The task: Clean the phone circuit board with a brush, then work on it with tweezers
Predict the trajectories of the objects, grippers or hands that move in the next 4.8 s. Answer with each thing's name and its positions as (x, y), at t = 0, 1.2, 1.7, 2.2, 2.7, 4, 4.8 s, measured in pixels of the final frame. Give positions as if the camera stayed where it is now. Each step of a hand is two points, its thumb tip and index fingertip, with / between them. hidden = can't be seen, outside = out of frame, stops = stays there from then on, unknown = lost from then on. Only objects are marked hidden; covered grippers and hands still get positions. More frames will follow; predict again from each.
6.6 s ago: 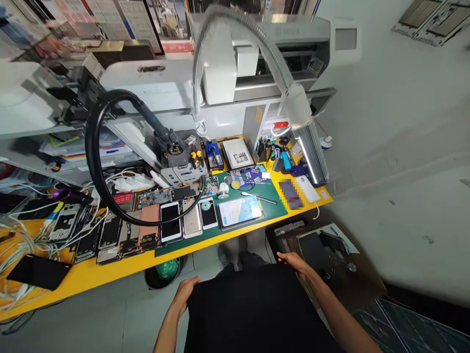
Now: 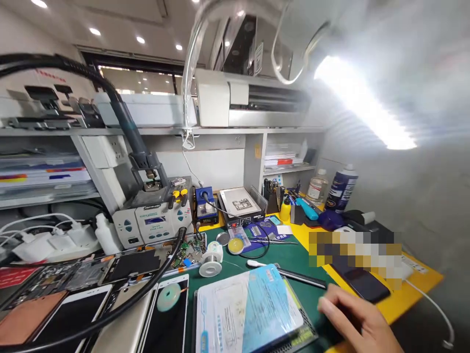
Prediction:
soldering iron: (211, 204) hidden hidden hidden (210, 210) (185, 233) (188, 237)
right hand: (315, 292)/(324, 313) (193, 183)/(196, 179) (257, 179)/(257, 188) (269, 226)/(262, 221) (262, 240)/(270, 248) (208, 198)/(211, 197) (211, 201)/(214, 201)

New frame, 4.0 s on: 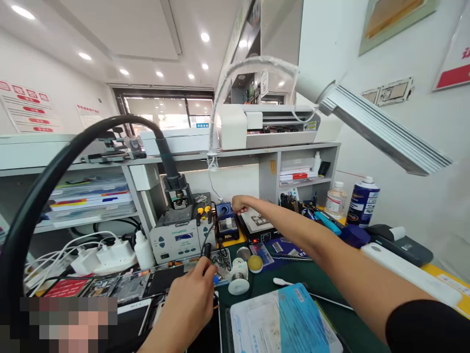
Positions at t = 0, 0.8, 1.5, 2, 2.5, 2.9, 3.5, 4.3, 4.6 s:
round tin lid: (244, 254) (244, 254) (244, 254) (244, 254) (244, 254) (244, 254) (245, 251) (267, 244) (265, 254)
left hand: (206, 279)/(215, 277) (208, 289)/(218, 285) (208, 293)/(220, 284) (208, 295)/(220, 285) (210, 289)/(219, 286) (224, 283)/(230, 278) (249, 252)/(243, 247) (276, 251)/(268, 235) (270, 264)/(267, 244)

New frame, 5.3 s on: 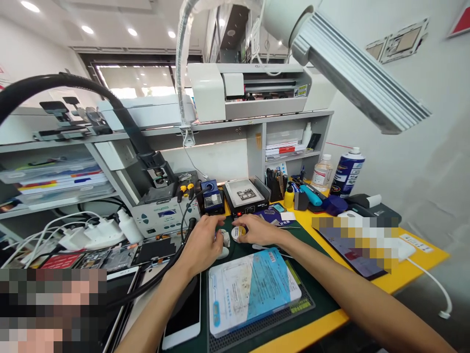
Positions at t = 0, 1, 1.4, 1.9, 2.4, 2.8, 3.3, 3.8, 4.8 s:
small round flux tin: (238, 235) (237, 235) (246, 232) (248, 236) (247, 237) hidden hidden hidden (249, 236)
round tin lid: (238, 232) (236, 233) (245, 230) (247, 234) (246, 235) hidden hidden hidden (250, 235)
white solder wire spool: (222, 251) (222, 251) (222, 251) (219, 247) (222, 230) (229, 229) (229, 222) (234, 216) (231, 232)
left hand: (220, 230)/(226, 220) (228, 233)/(231, 229) (218, 230)/(222, 229) (219, 248)/(221, 243) (223, 229)/(221, 222) (228, 231)/(227, 220) (229, 221)/(226, 215) (244, 216)/(229, 219) (240, 238)/(235, 223)
right hand: (238, 241)/(231, 225) (239, 243)/(235, 233) (249, 240)/(242, 226) (244, 235)/(241, 230) (241, 233)/(232, 225) (248, 225)/(250, 240) (244, 224)/(244, 230) (239, 226)/(241, 236) (245, 232)/(243, 237)

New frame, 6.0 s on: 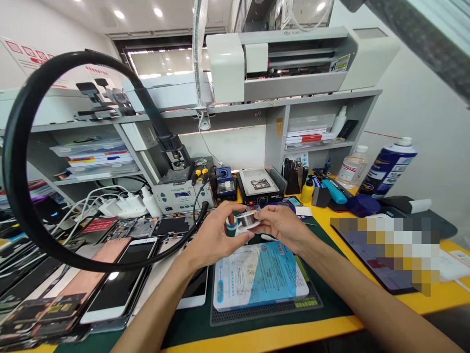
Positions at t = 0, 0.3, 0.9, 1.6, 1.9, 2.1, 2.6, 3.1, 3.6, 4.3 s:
white solder wire spool: (247, 221) (239, 218) (229, 236) hidden hidden hidden hidden (220, 233) stops
metal tweezers: hidden hidden (280, 217) (279, 236) (275, 235) (270, 226) (265, 198) (259, 198) stops
left hand: (249, 232)/(248, 210) (238, 225)/(238, 215) (227, 238)/(229, 231) (260, 217)/(260, 216) (258, 217)/(258, 220) (253, 210)/(254, 212) (239, 236)/(242, 235) (243, 253)/(250, 248) (246, 258)/(253, 251) (247, 259)/(254, 253)
right hand: (253, 215)/(257, 217) (253, 214)/(252, 216) (293, 223)/(289, 221) (274, 232)/(270, 229) (272, 229)/(268, 231) (269, 226)/(263, 227) (271, 200)/(273, 205) (264, 198)/(268, 203) stops

